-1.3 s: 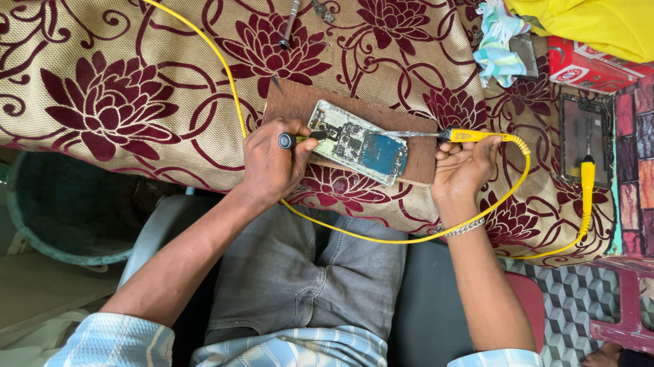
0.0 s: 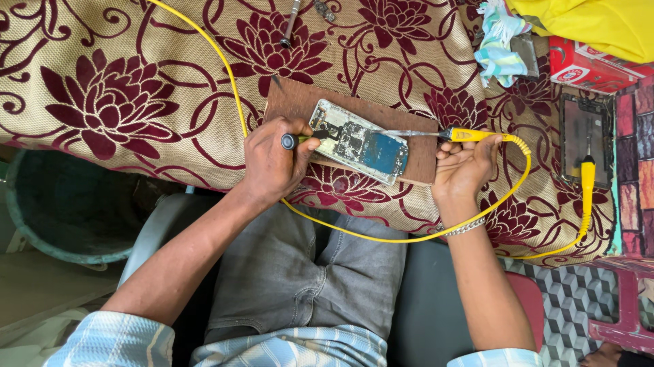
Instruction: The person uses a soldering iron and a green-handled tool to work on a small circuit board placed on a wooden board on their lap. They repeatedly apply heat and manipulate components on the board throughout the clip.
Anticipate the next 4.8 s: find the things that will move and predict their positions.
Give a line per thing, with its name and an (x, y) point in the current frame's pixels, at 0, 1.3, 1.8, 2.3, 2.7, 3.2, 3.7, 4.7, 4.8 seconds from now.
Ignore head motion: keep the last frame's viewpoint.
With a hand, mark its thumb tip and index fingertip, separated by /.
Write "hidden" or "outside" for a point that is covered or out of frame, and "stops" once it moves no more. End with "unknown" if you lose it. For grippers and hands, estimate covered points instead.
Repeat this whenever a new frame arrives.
right hand: (501, 137)/(481, 131) (491, 131)/(479, 125) stops

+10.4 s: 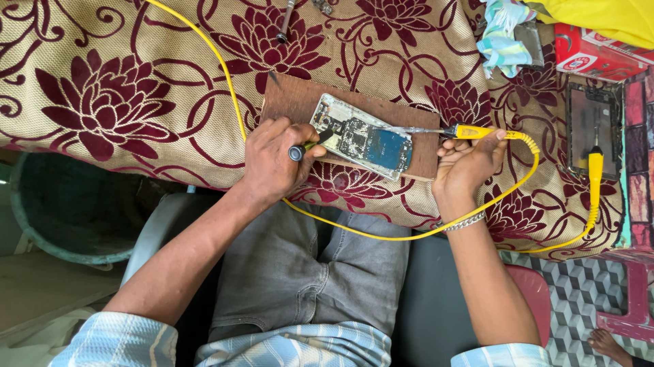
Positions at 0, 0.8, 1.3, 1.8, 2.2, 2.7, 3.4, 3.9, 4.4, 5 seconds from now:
right hand: (506, 132)/(487, 130) (507, 132)/(486, 130) (506, 133)/(485, 130) (497, 126)/(477, 125) (497, 126)/(479, 124) (497, 125)/(480, 124) stops

